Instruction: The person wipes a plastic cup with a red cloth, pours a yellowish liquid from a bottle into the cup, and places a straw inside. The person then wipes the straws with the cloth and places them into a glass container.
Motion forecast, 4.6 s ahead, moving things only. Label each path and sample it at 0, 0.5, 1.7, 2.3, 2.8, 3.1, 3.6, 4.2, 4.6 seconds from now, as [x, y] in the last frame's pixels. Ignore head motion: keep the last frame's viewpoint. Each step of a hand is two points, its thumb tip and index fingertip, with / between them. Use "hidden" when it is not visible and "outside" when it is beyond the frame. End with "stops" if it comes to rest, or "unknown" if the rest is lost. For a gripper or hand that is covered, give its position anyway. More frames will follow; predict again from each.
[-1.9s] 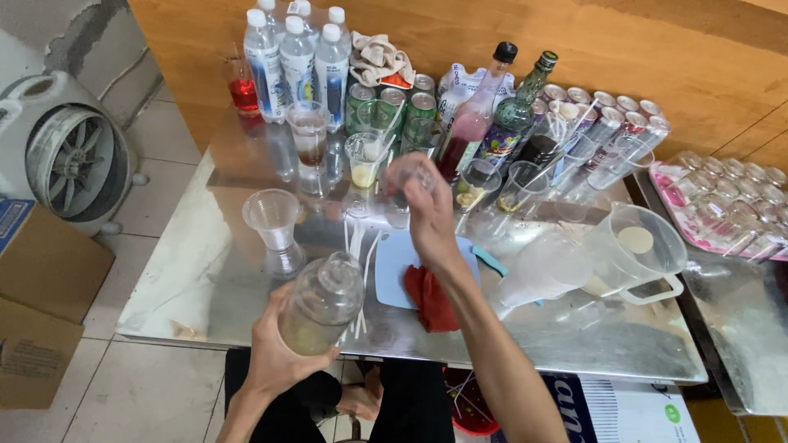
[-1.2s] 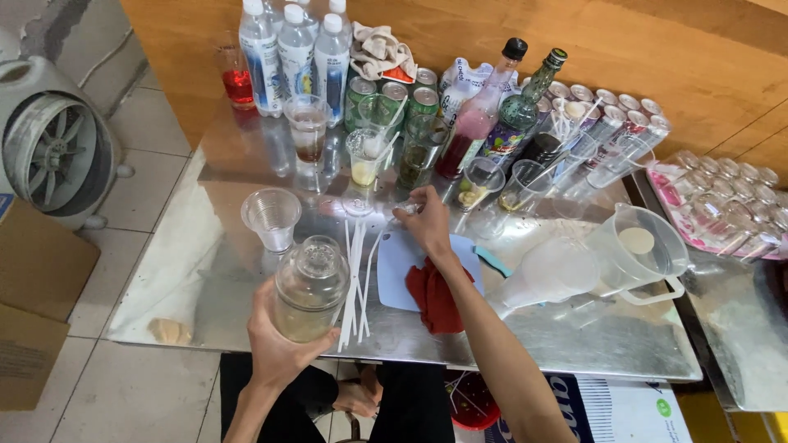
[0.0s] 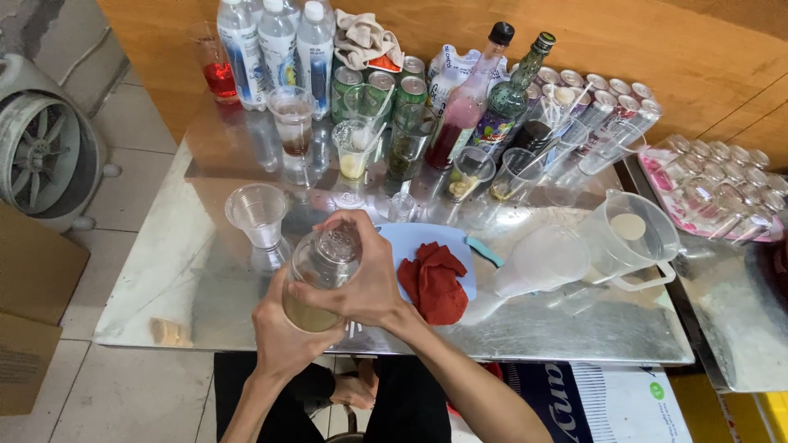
clear shaker body: [315, 293] [323, 287] [314, 285] [312, 291] [318, 253] [331, 228] [329, 178] [341, 183] [340, 181]
clear shaker strainer lid: [330, 252] [335, 244] [408, 186] [400, 200] [404, 206] stops
clear plastic cup: [257, 213] [257, 213] [257, 213] [257, 213] [257, 213] [257, 213] [275, 215] [303, 216] [302, 219]
left hand: [342, 319]/[301, 258] [352, 312]/[304, 251] [342, 320]/[303, 254] [341, 319]/[295, 258] [356, 294]/[274, 237] [290, 267]/[185, 227] [315, 230]/[262, 197] [337, 237]/[296, 201] [340, 236]/[298, 202]
right hand: [295, 281]/[325, 228] [295, 273]/[324, 218] [402, 169]/[415, 175] [382, 191]/[412, 169] [299, 302]/[325, 210] [311, 265]/[338, 188] [323, 220]/[330, 140] [361, 209]/[326, 153] [365, 204]/[323, 151]

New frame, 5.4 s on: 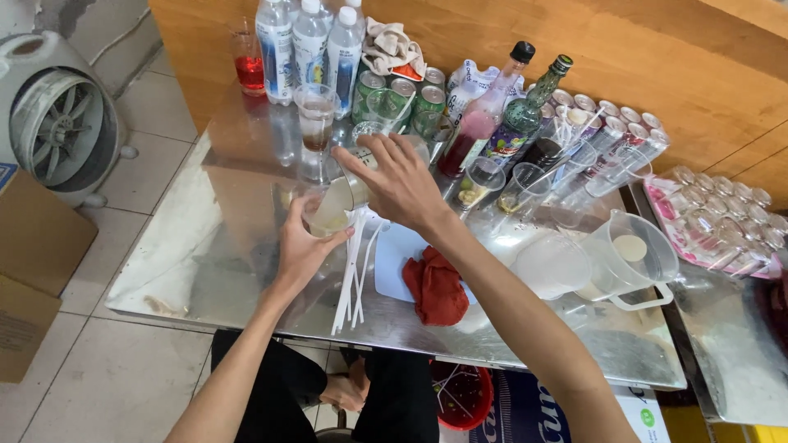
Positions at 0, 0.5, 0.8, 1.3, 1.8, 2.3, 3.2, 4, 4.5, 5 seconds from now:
clear shaker body: [376, 167] [376, 166] [372, 159] [372, 158] [367, 166] [327, 176] [323, 169] stops
clear plastic cup: [326, 213] [329, 215] [332, 213] [335, 214] [323, 212] [266, 224] [302, 238] [309, 239] stops
red cloth: [435, 287] [435, 287] [435, 287] [435, 287] [435, 287] [435, 287] [435, 287] [435, 287] [435, 287] [447, 276]
white bendy straw: hidden hidden hidden hidden hidden hidden [367, 278] [394, 268] [409, 283] [404, 253]
left hand: [357, 230]/[320, 195] [360, 232]/[322, 195] [361, 229]/[324, 191] [367, 232]/[329, 192] [349, 229]/[310, 190] [297, 237]/[249, 203] [330, 254]/[288, 216] [336, 264]/[264, 213] [402, 286]/[406, 285] [392, 300]/[398, 302]
right hand: [380, 184]/[337, 148] [377, 188]/[331, 156] [375, 190]/[321, 171] [374, 191]/[320, 176] [360, 202]/[370, 129] [304, 197]/[349, 146] [378, 237]/[379, 248] [398, 235]/[394, 236] [411, 260]/[407, 267] [431, 269]/[454, 255]

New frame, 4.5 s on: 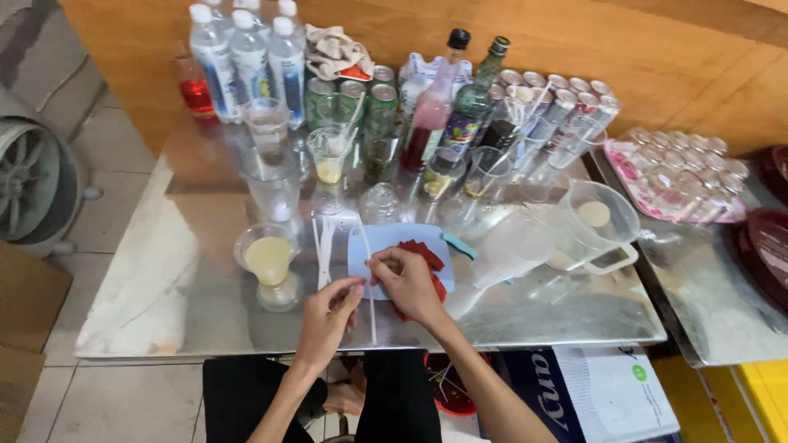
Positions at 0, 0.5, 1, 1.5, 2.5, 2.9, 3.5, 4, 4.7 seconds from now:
white bendy straw: [371, 281] [368, 249] [364, 232] [392, 312] [340, 259] [289, 305] [277, 242] [274, 232] [311, 231]
left hand: [361, 285]/[368, 283] [357, 300]/[365, 301] [364, 263]/[366, 264] [379, 333]/[380, 322] [315, 317]/[324, 316] [299, 304]/[313, 321] [265, 309]/[264, 292] [288, 281]/[231, 254] [313, 272]/[260, 244]
right hand: [368, 258]/[367, 265] [394, 264]/[416, 245] [429, 247]/[424, 247] [419, 233]/[416, 257] [342, 244]/[339, 243] [295, 277]/[301, 268] [333, 209]/[330, 205] [290, 228]/[288, 215] [304, 279]/[328, 251]

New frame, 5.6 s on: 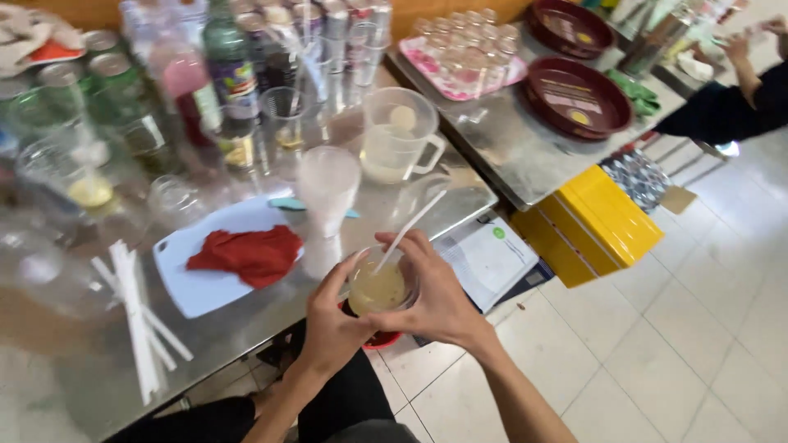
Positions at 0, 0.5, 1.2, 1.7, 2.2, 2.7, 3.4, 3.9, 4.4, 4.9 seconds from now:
clear plastic cup: [380, 283] [499, 138] [474, 91] [469, 93] stops
red cloth: [248, 255] [248, 255] [248, 255] [248, 255] [248, 255] [248, 255] [248, 255] [248, 255] [222, 246] [239, 245]
white bendy straw: [404, 230] [538, 101] hidden hidden hidden [508, 83] stops
bunch of white straws: [138, 317] [138, 317] [138, 317] [138, 317] [138, 317] [138, 317] [138, 317] [138, 317] [135, 297] [135, 295]
left hand: [390, 313]/[368, 253] [499, 200]/[467, 171] [495, 134]/[486, 138] [495, 132]/[486, 137] [509, 125]/[489, 125] [427, 111]/[430, 102] outside [123, 310]/[112, 321] [150, 323]/[139, 340] [133, 327]/[127, 328]
right hand: [363, 319]/[374, 237] [482, 142]/[514, 107] [460, 87]/[493, 79] [456, 82]/[491, 77] [486, 79]/[519, 89] [439, 86]/[433, 89] [197, 231]/[194, 235] [202, 282]/[205, 278] [231, 259]/[238, 227] [144, 296]/[148, 304]

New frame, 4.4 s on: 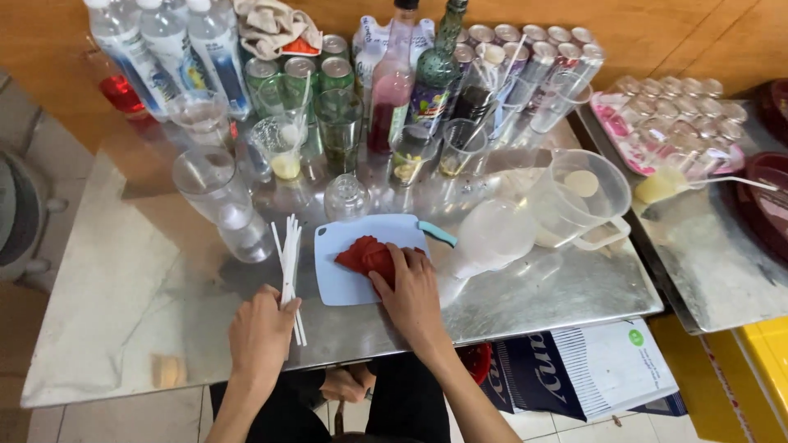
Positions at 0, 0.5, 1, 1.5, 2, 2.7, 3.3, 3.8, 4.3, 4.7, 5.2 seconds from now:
red cloth: [371, 258] [388, 266] [388, 266] [388, 266] [388, 266] [372, 266] [384, 263] [380, 270] [405, 239] [361, 270] [401, 245]
white bendy straw: hidden hidden hidden hidden hidden hidden hidden [380, 271] [349, 330] [383, 266] [336, 341]
left hand: [294, 301]/[280, 312] [281, 300]/[276, 299] [292, 298]/[287, 296] [292, 292]/[282, 290] [264, 289]/[263, 294] [290, 290]/[277, 293] [274, 271]/[272, 267] [363, 301]/[348, 341] [319, 371]/[329, 370] [344, 327]/[317, 281] [310, 371]/[307, 342]
right hand: [374, 273]/[389, 245] [305, 286]/[304, 292] [302, 285]/[299, 294] [464, 426]/[479, 389] [403, 302]/[415, 276] [386, 282]/[393, 252] [394, 270]/[403, 250] [390, 277]/[381, 263] [409, 225]/[404, 239] [389, 262]/[376, 275] [417, 217]/[394, 239]

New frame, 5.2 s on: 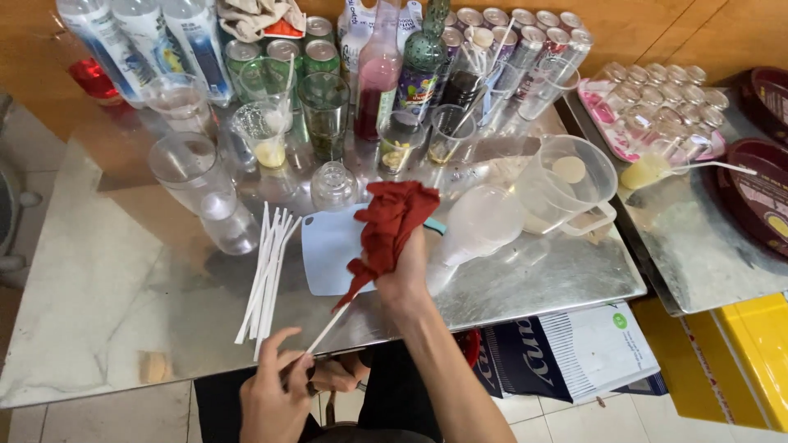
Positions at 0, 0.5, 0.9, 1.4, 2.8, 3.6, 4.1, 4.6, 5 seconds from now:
red cloth: [392, 230] [357, 237] stops
white bendy straw: [327, 330] [299, 287] [365, 246] outside hidden [523, 72] stops
bunch of white straws: [267, 277] [267, 277] [267, 277] [267, 277] [267, 277] [270, 250] [280, 253] [283, 254] [276, 249]
left hand: [301, 360]/[298, 331] [266, 343]/[249, 324] [333, 308]/[331, 295] [301, 272]/[310, 266] [248, 315]/[248, 310] [267, 277]/[253, 277] [284, 288]/[264, 283] [294, 295]/[270, 280] [278, 286]/[264, 273]
right hand: [408, 201]/[384, 224] [346, 243]/[360, 227] [381, 239]/[365, 240] outside/[570, 0] [537, 48]/[544, 45] [330, 265]/[348, 227] [343, 259]/[348, 230] [347, 263]/[353, 233] [345, 263]/[354, 233]

